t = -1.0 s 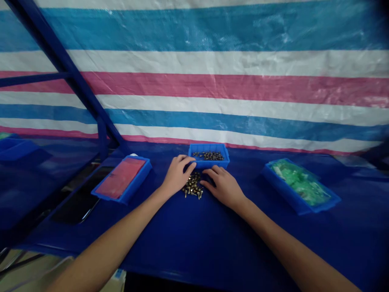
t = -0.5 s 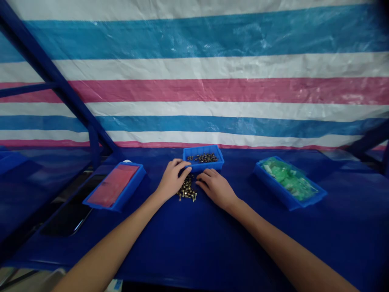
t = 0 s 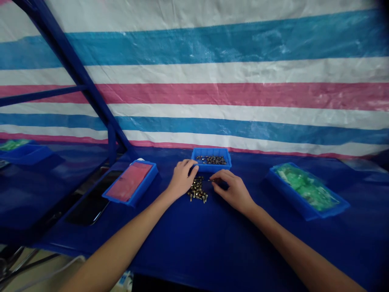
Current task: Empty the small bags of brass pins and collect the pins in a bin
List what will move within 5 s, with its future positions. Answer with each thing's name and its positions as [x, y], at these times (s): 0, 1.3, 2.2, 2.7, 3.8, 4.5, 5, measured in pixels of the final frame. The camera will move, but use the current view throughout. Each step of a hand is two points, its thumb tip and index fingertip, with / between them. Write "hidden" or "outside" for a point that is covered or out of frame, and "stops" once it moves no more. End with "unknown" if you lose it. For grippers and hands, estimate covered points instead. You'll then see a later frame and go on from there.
small brass pin: [209, 180] [208, 182] [222, 165] hidden hidden hidden hidden
right hand: [215, 183]/[210, 181] [210, 183]/[208, 182] [223, 172]/[221, 167] [212, 185]/[211, 184] [208, 188]/[201, 181] [214, 184]/[211, 183] [214, 183]/[209, 180]

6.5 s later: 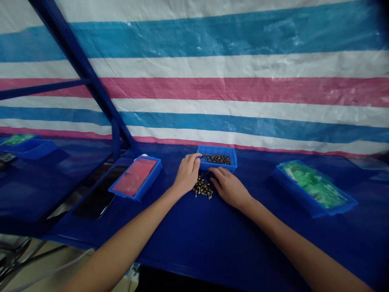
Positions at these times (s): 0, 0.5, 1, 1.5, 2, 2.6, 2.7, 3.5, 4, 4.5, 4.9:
small brass pin: hidden [212, 177] [213, 179] [218, 172] hidden hidden hidden hidden hidden hidden hidden
small brass pin: hidden hidden hidden hidden hidden [208, 186] [209, 186] [227, 164] hidden hidden hidden
right hand: [213, 179]/[206, 171] [215, 178]/[211, 178] [215, 180]/[213, 180] [224, 174]/[222, 170] [213, 187]/[206, 182] [211, 188]/[208, 187] [212, 187]/[209, 187] [229, 168]/[227, 164] [213, 189]/[206, 186] [219, 183]/[216, 181] [220, 181]/[216, 174]

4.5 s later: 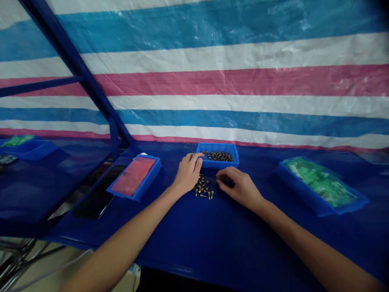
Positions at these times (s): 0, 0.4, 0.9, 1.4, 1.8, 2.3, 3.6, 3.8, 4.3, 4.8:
small brass pin: hidden hidden hidden [212, 184] [216, 177] hidden hidden hidden hidden hidden
right hand: [219, 182]/[216, 180] [221, 179]/[217, 172] [226, 170]/[221, 165] [215, 186]/[212, 185] [221, 180]/[218, 176] [228, 171]/[222, 165] [223, 176]/[220, 173] [223, 177]/[219, 174] [221, 182]/[217, 176] [215, 191]/[216, 189]

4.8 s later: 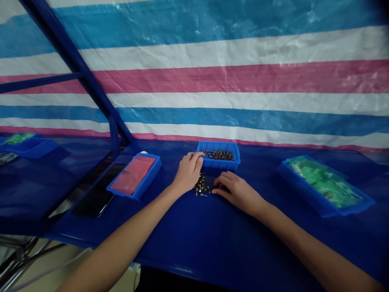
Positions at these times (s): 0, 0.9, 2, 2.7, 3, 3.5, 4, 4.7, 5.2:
small brass pin: hidden [209, 189] [216, 183] hidden hidden hidden hidden hidden hidden
small brass pin: hidden hidden hidden hidden hidden [214, 186] [220, 181] [217, 182] hidden
right hand: [215, 190]/[217, 188] [234, 161]/[236, 153] [220, 185]/[219, 180] [228, 169]/[229, 162] [210, 194]/[203, 191] [216, 188]/[217, 188] [222, 181]/[221, 183] [223, 184]/[219, 182] [223, 172]/[221, 165]

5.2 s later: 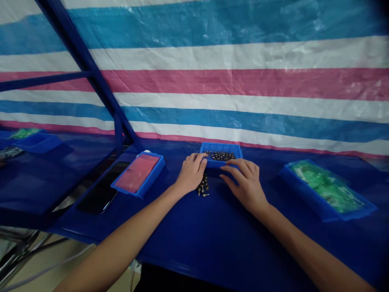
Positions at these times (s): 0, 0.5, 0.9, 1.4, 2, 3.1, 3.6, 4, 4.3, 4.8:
small brass pin: hidden hidden [210, 189] [228, 167] hidden hidden hidden hidden hidden hidden
small brass pin: hidden hidden hidden hidden hidden [216, 186] [237, 161] hidden hidden hidden
right hand: [226, 173]/[224, 166] [207, 203]/[202, 196] [214, 192]/[210, 190] [232, 172]/[229, 166] [209, 195]/[204, 189] [221, 187]/[216, 186] [240, 167]/[237, 164] [215, 191]/[206, 181] [215, 191]/[210, 187] [225, 180]/[225, 179]

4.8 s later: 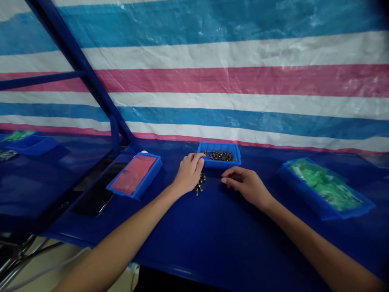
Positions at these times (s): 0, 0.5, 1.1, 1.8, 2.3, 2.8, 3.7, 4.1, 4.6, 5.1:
small brass pin: [222, 178] [228, 169] [235, 160] hidden hidden hidden hidden hidden hidden hidden
small brass pin: hidden hidden hidden hidden hidden hidden [211, 183] [218, 173] hidden hidden
left hand: [202, 160]/[207, 157] [202, 160]/[207, 157] [202, 159]/[207, 157] [202, 159]/[206, 157] [202, 159]/[206, 157] [201, 159]/[207, 156] [202, 159]/[207, 157] [201, 159]/[207, 156] [198, 155]/[200, 148] [199, 155]/[200, 148]
right hand: [223, 180]/[223, 179] [233, 173]/[230, 169] [240, 164]/[234, 161] [210, 186]/[204, 181] [231, 166]/[229, 161] [209, 190]/[200, 181] [214, 183]/[212, 183] [224, 176]/[222, 173] [210, 185]/[202, 176] [210, 184]/[204, 178]

